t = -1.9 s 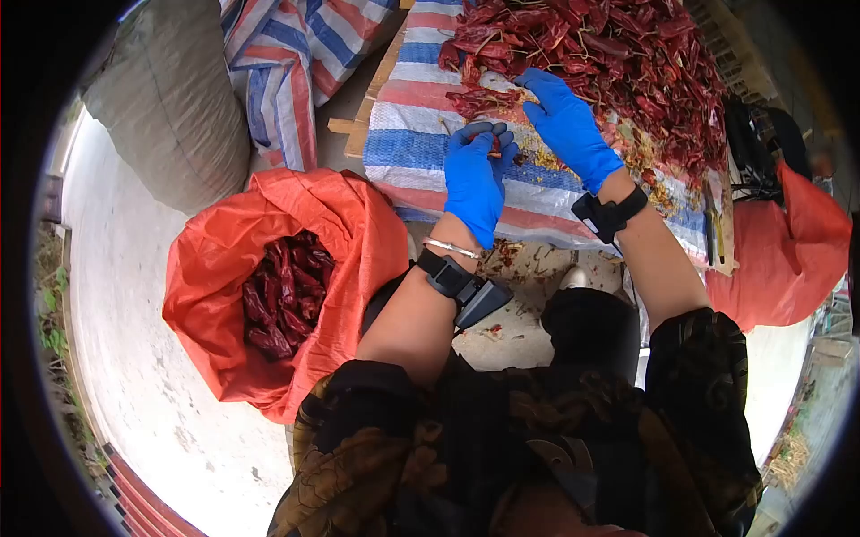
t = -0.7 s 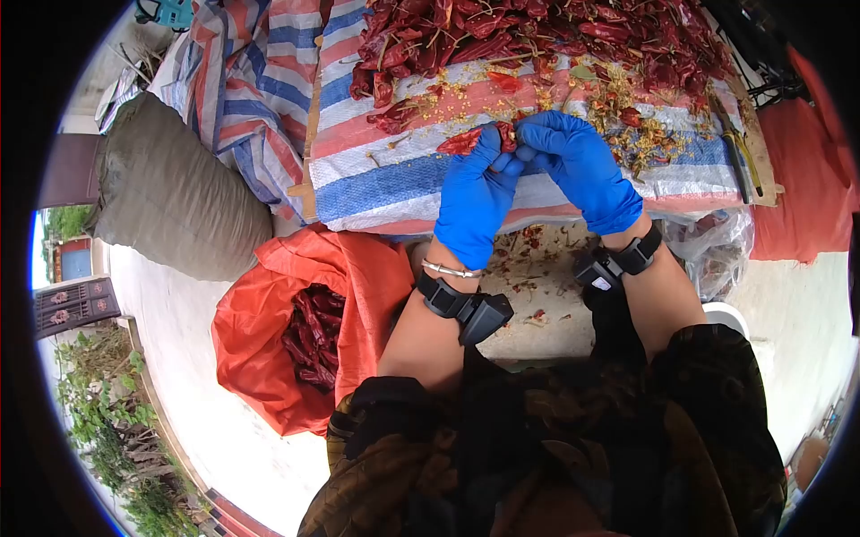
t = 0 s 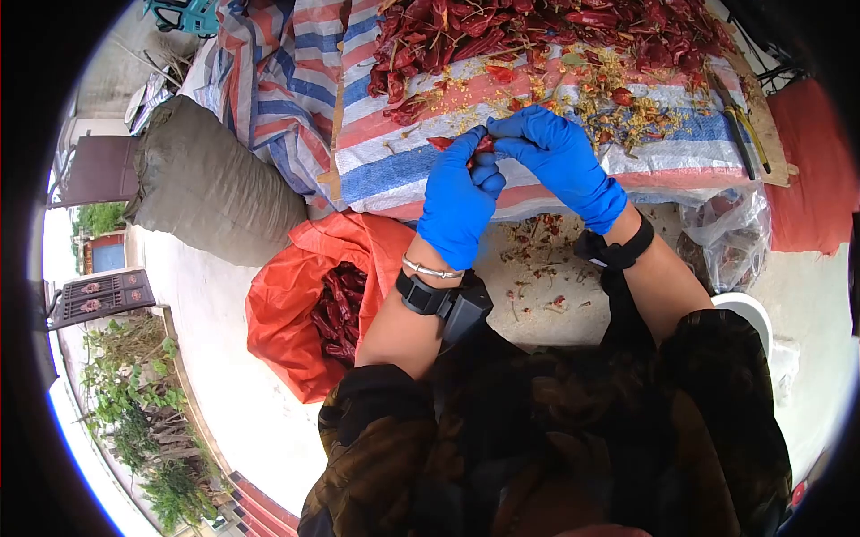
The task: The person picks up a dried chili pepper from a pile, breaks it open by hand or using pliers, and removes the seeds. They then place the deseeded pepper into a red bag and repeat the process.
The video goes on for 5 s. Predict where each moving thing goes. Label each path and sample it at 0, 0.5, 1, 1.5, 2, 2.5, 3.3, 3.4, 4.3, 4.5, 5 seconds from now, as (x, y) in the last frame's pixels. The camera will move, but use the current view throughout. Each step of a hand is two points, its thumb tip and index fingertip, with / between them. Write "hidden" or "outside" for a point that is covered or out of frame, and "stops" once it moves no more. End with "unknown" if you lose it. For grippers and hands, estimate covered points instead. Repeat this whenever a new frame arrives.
pliers with yellow and black handles: (738, 124) (738, 124) (729, 110) (738, 119) (734, 87) (579, 118) (574, 153) (572, 160) (569, 166) stops
dried red chili pepper: (464, 144) (563, 132) (495, 124) (490, 129) (498, 119) (491, 124) (476, 117) (478, 117) (477, 122) stops
left hand: (469, 136)/(478, 131) (548, 121)/(582, 120) (486, 120)/(503, 108) (477, 123)/(495, 108) (485, 112)/(505, 102) (473, 110)/(497, 105) (460, 108)/(479, 102) (461, 108)/(476, 101) (478, 111)/(472, 101) stops
right hand: (504, 145)/(499, 129) (615, 92)/(604, 92) (727, 121)/(732, 103) (733, 135)/(746, 138) (725, 96)/(705, 96) (615, 166)/(567, 165) (598, 195)/(578, 194) (594, 205)/(574, 202) (590, 209)/(572, 208) stops

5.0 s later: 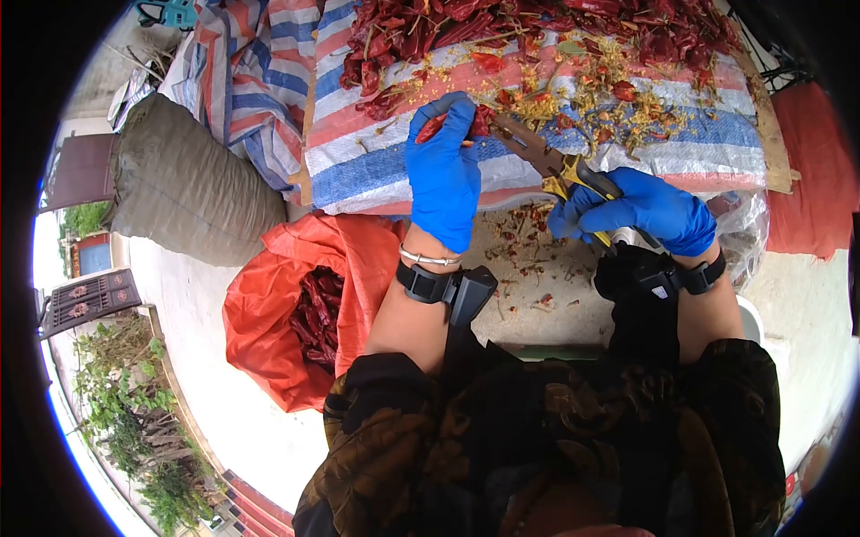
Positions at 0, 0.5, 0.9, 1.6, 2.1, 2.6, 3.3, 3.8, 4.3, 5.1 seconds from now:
pliers with yellow and black handles: (564, 175) (562, 174) (567, 173) (578, 178) (562, 164) (552, 184) (594, 108) (602, 108) (610, 101) (594, 97)
dried red chili pepper: (460, 124) (457, 123) (462, 124) (480, 132) (456, 121) (452, 122) (500, 133) (551, 143) (552, 138) (551, 135)
left hand: (459, 108)/(456, 99) (463, 106)/(455, 98) (471, 107)/(461, 99) (502, 119)/(492, 111) (441, 110)/(447, 102) (441, 107)/(444, 98) (488, 113)/(489, 103) (533, 123)/(532, 122) (567, 147)/(545, 124) (548, 141)/(547, 134)
right hand: (588, 228)/(571, 226) (585, 226)/(570, 219) (583, 223)/(574, 219) (591, 225)/(594, 221) (567, 203)/(570, 200) (565, 230)/(549, 226) (569, 158)/(561, 148) (585, 138)/(581, 137) (590, 133)/(585, 124) (571, 126)/(569, 124)

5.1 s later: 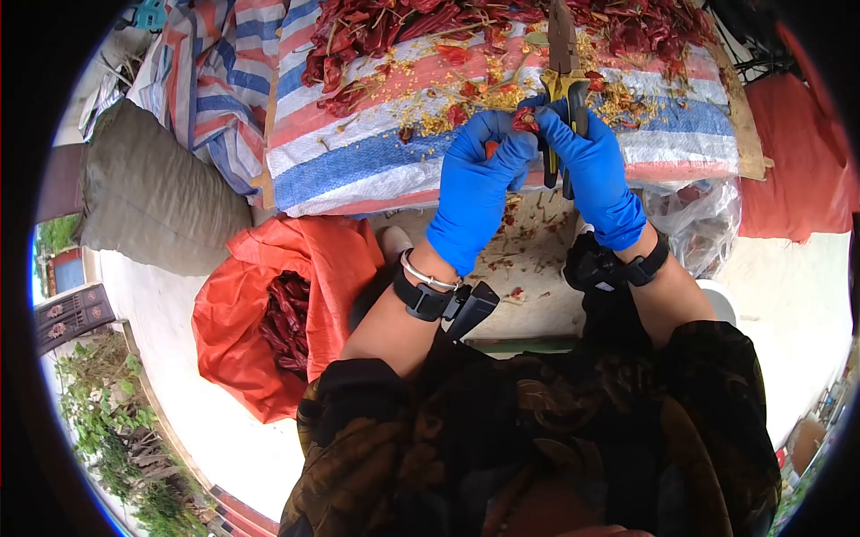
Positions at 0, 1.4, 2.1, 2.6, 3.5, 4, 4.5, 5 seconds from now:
pliers with yellow and black handles: (563, 86) (534, 133) (535, 132) (536, 143) (519, 157) (525, 146) (555, 151) (531, 139)
dried red chili pepper: (519, 125) (429, 101) (446, 101) (456, 116) (418, 104) (441, 110) (388, 102) (428, 97)
left hand: (515, 132)/(514, 124) (438, 111)/(426, 98) (446, 114)/(443, 100) (449, 128)/(454, 111) (417, 110)/(409, 98) (437, 117)/(436, 102) (388, 102)/(385, 92) (427, 105)/(422, 93)
right hand: (539, 116)/(537, 114) (562, 173)/(557, 147) (558, 160)/(544, 134) (553, 165)/(549, 127) (536, 202)/(527, 203) (532, 185)/(540, 150) (569, 197)/(564, 187) (543, 190)/(532, 142)

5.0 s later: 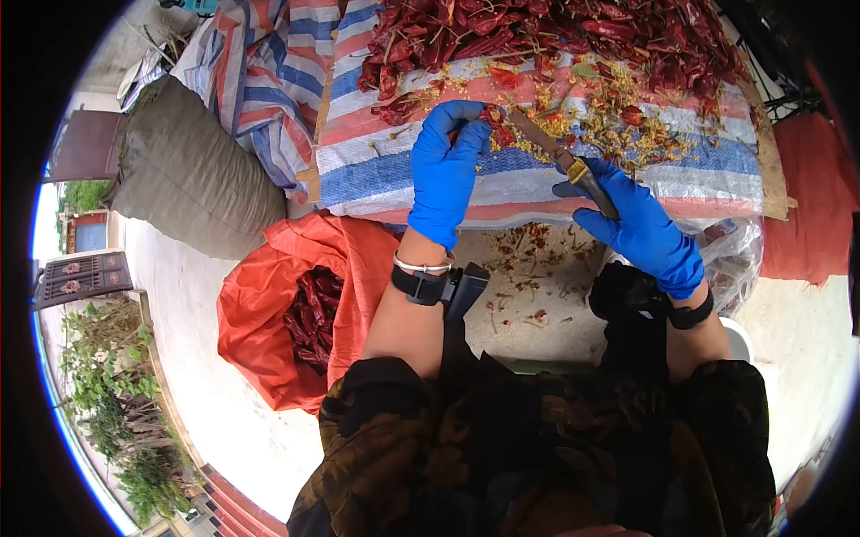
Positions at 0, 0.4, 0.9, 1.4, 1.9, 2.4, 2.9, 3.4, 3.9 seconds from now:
pliers with yellow and black handles: (574, 168) (573, 166) (568, 179) (574, 160) (620, 125) (715, 117) (751, 145) (749, 158) (749, 158)
dried red chili pepper: (484, 118) (495, 124) (491, 121) (481, 119) (489, 124) (473, 128) (481, 132) (475, 162) (502, 175)
plump dried red chili pepper: hidden hidden hidden hidden hidden hidden hidden (664, 77) (585, 84)
left hand: (482, 125)/(478, 113) (490, 133)/(489, 118) (489, 133)/(487, 117) (474, 128)/(473, 109) (496, 138)/(492, 119) (465, 116)/(464, 114) (439, 111)/(447, 110) (442, 114)/(458, 115) (513, 132)/(520, 134)
right hand: (580, 216)/(574, 170) (586, 202)/(590, 173) (566, 216)/(565, 204) (585, 201)/(565, 211) (609, 177)/(596, 142) (696, 135)/(700, 138) (738, 149)/(753, 152) (676, 91)/(675, 60) (632, 106)/(625, 81)

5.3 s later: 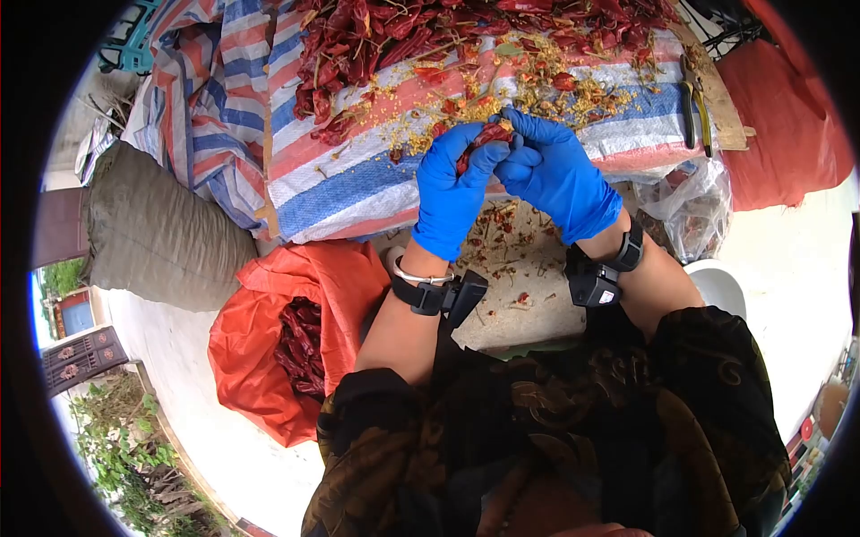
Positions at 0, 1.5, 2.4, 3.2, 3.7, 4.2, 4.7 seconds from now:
plump dried red chili pepper: (484, 141) (430, 158) (431, 155) (430, 146) (409, 134) (426, 131) (451, 132)
dried red chili pepper: hidden hidden hidden (476, 149) (459, 133) (469, 142) (490, 155)
left hand: (504, 150)/(489, 131) (426, 129)/(429, 140) (425, 128)/(428, 128) (434, 130)/(440, 113) (449, 122)/(423, 108) (454, 130)/(447, 112) (484, 139)/(480, 115)
right hand: (514, 110)/(530, 131) (561, 75)/(560, 64) (610, 13)/outside (486, 149)/(450, 127) (481, 136)/(481, 125) (487, 121)/(490, 116) (498, 119)/(492, 111)

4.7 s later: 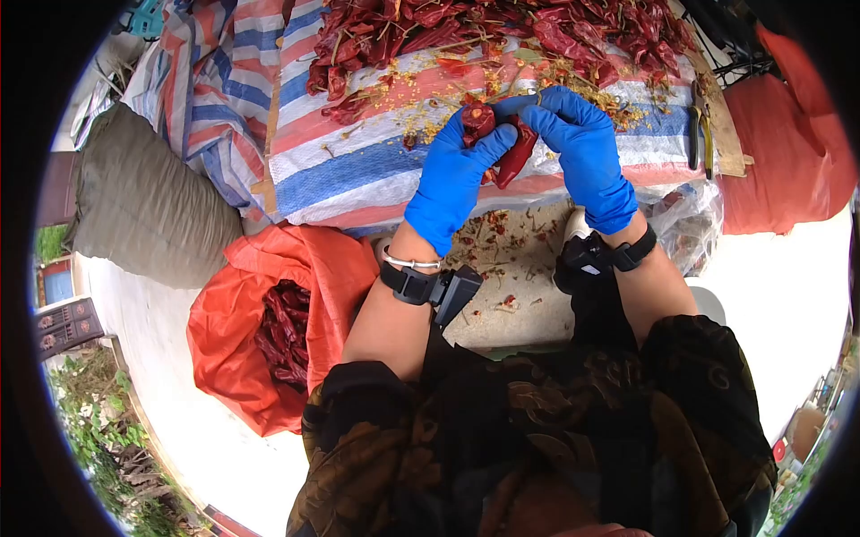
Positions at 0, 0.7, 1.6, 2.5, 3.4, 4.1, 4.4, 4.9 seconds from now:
pliers with yellow and black handles: (699, 115) (699, 115) (699, 115) (699, 115) (703, 125) (638, 144) (572, 184) (579, 185)
plump dried red chili pepper: (477, 124) (496, 146) (488, 142) (455, 134) (448, 128) (451, 132) (457, 142) (476, 153)
dried red chili pepper: (515, 152) (526, 140) (510, 178) (483, 119) (479, 116) (475, 112) (480, 120) (494, 124)
left hand: (511, 134)/(508, 112) (524, 148)/(514, 124) (519, 146)/(515, 134) (487, 126)/(476, 106) (488, 117)/(476, 102) (472, 128)/(462, 101) (460, 133)/(463, 104) (466, 142)/(478, 115)
right hand: (529, 117)/(523, 108) (543, 110)/(522, 110) (521, 129)/(520, 121) (590, 82)/(581, 69) (712, 133)/(710, 143) (689, 229)/(618, 182) (578, 243)/(556, 223) (582, 237)/(571, 231)

